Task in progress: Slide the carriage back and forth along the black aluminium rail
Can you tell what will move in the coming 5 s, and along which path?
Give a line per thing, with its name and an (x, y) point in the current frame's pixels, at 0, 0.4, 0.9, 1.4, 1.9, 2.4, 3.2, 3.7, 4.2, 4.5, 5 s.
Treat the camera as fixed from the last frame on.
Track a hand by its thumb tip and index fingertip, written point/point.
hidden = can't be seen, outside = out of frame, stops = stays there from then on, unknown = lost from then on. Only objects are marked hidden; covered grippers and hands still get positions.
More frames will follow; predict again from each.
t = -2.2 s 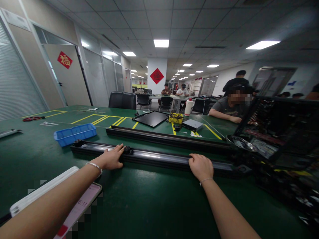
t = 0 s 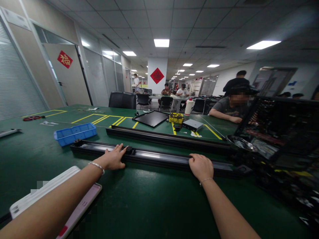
small black slider carriage: (130, 151) (131, 151) (132, 152) (133, 151) (132, 152) (133, 152) (136, 151) stops
left hand: (123, 165)/(127, 147) (124, 166)/(128, 148) (125, 166)/(129, 148) (126, 166)/(130, 148) (127, 165)/(130, 148) (127, 165)/(130, 148) (128, 167)/(132, 148) stops

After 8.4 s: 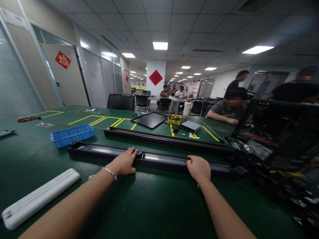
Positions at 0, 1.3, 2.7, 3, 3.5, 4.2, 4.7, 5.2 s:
small black slider carriage: (140, 155) (142, 155) (144, 155) (144, 155) (145, 155) stops
left hand: (133, 170)/(137, 151) (136, 171)/(139, 151) (138, 172)/(141, 151) (138, 172)/(141, 151) (139, 172)/(143, 151) stops

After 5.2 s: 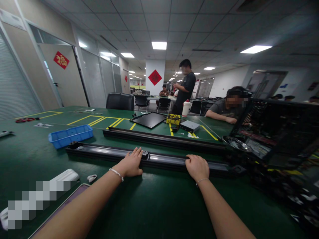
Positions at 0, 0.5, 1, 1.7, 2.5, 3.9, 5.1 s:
small black slider carriage: (146, 155) (146, 155) (147, 156) (147, 156) (148, 155) (151, 156) (153, 156)

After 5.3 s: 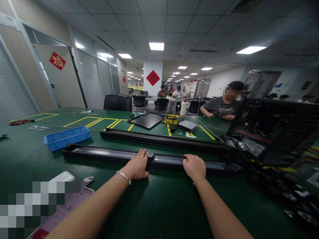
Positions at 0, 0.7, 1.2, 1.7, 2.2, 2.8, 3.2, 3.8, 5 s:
small black slider carriage: (151, 157) (151, 157) (152, 157) (153, 157) (154, 157) (155, 157) (155, 157) hidden (157, 158)

